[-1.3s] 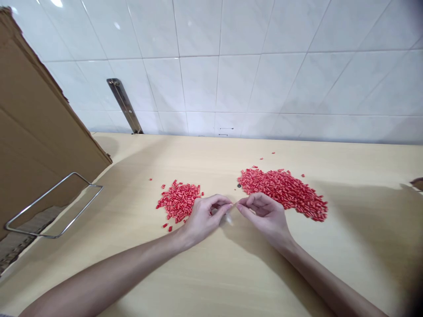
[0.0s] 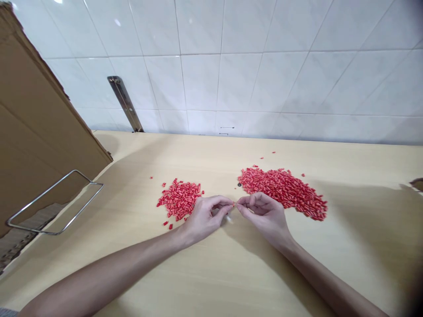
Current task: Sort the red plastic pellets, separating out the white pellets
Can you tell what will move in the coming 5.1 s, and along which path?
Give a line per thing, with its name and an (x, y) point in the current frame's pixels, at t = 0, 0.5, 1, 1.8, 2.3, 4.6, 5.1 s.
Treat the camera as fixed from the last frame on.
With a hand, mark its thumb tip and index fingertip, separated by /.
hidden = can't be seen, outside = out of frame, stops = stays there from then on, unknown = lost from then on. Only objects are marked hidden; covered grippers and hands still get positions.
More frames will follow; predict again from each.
left hand: (232, 207)/(237, 207) (232, 207)/(237, 207) (231, 205)/(235, 198) (198, 183)/(204, 183) (220, 190)/(227, 188) unknown
right hand: (239, 207)/(253, 209) (239, 208)/(252, 211) (256, 190)/(266, 193) (243, 224)/(230, 220) (232, 220)/(225, 220) (236, 297)/outside (229, 285)/outside

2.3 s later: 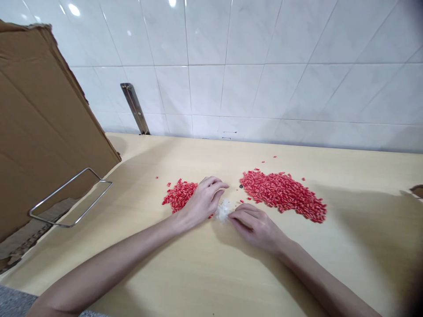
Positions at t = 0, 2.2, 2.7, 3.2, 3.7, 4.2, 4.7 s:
red plastic pellet: hidden (214, 279) (214, 279) (214, 279) (208, 242) hidden hidden
right hand: (234, 218)/(228, 218) (238, 282)/outside (232, 272)/outside (237, 221)/(229, 232) (249, 197)/(249, 199) (246, 202)/(243, 203) (241, 205)/(240, 200)

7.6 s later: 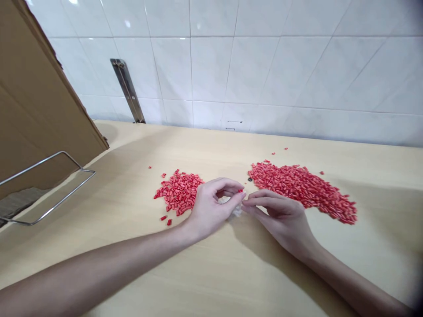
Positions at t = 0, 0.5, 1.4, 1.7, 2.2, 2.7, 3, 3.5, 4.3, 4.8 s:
right hand: (247, 208)/(242, 206) (250, 192)/(254, 188) (251, 194)/(250, 185) (252, 194)/(252, 185) (252, 191)/(250, 185) (251, 194)/(250, 190) (252, 192)/(251, 189) (253, 194)/(250, 190) (249, 199)/(252, 192) (248, 200)/(253, 192)

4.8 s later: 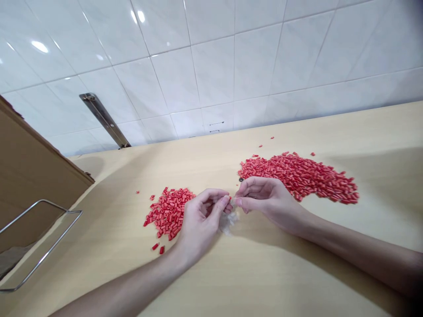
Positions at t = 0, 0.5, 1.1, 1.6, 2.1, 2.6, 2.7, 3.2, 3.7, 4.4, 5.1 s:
left hand: (231, 198)/(232, 197) (230, 197)/(230, 197) (230, 196)/(229, 195) (232, 199)/(231, 198) (233, 201)/(234, 200) (225, 196)/(223, 181) (222, 195)/(222, 182) (201, 190)/(203, 179) (193, 187)/(196, 181) (209, 186)/(209, 187) (204, 184)/(205, 179)
right hand: (236, 207)/(240, 196) (237, 207)/(240, 196) (237, 203)/(240, 194) (238, 204)/(242, 196) (238, 206)/(241, 198) (250, 176)/(258, 173) (260, 165)/(269, 162) (233, 219)/(230, 224) (215, 223)/(212, 235) (213, 191)/(233, 187) (220, 220)/(213, 223)

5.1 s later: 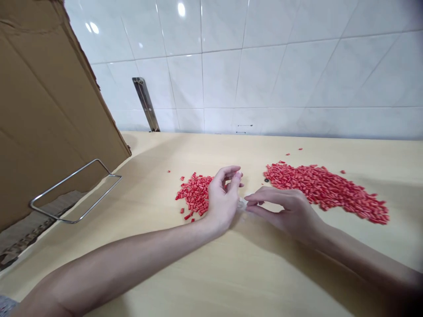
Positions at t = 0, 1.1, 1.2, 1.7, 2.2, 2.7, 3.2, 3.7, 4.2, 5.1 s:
red plastic pellet: (239, 173) (254, 181) (255, 181) (260, 185) (260, 187) (263, 186) (263, 189) (265, 190) hidden hidden
left hand: (242, 173)/(242, 169) (256, 184)/(255, 180) (257, 185)/(256, 181) (264, 189)/(261, 186) (265, 190)/(263, 186) (264, 190)/(265, 185) (263, 192)/(264, 188) (264, 194)/(265, 188) (239, 176)/(240, 170) (240, 175)/(241, 173)
right hand: (252, 207)/(247, 207) (271, 192)/(272, 185) (270, 192)/(270, 187) (270, 193)/(269, 188) (268, 195)/(267, 189) (267, 196)/(265, 186) (268, 193)/(269, 184) (268, 194)/(271, 188) (271, 190)/(272, 189) (257, 224)/(238, 224)

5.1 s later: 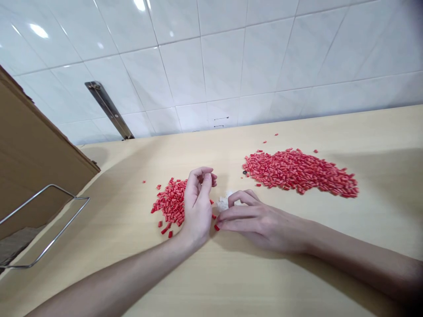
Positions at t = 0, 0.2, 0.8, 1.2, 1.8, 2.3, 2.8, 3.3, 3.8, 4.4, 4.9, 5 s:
red plastic pellet: (217, 228) (211, 233) (228, 204) (239, 186) (226, 177) (227, 179) (231, 184) (228, 180) (227, 179) (232, 185) (236, 188) (236, 188)
left hand: (210, 175)/(212, 173) (211, 175)/(213, 172) (212, 175)/(214, 172) (242, 193)/(243, 185) (226, 180)/(226, 178) (229, 182)/(226, 178) (232, 185)/(231, 181) (230, 182)/(229, 177) (229, 180)/(229, 178) (238, 189)/(234, 179) (241, 190)/(237, 186) (241, 190)/(237, 186)
right hand: (235, 225)/(215, 229) (234, 232)/(215, 239) (237, 225)/(221, 230) (243, 185)/(242, 183) (236, 208)/(227, 209) (237, 200)/(236, 199) (243, 190)/(241, 184) (241, 191)/(241, 186) (240, 192)/(236, 189) (246, 189)/(247, 184) stops

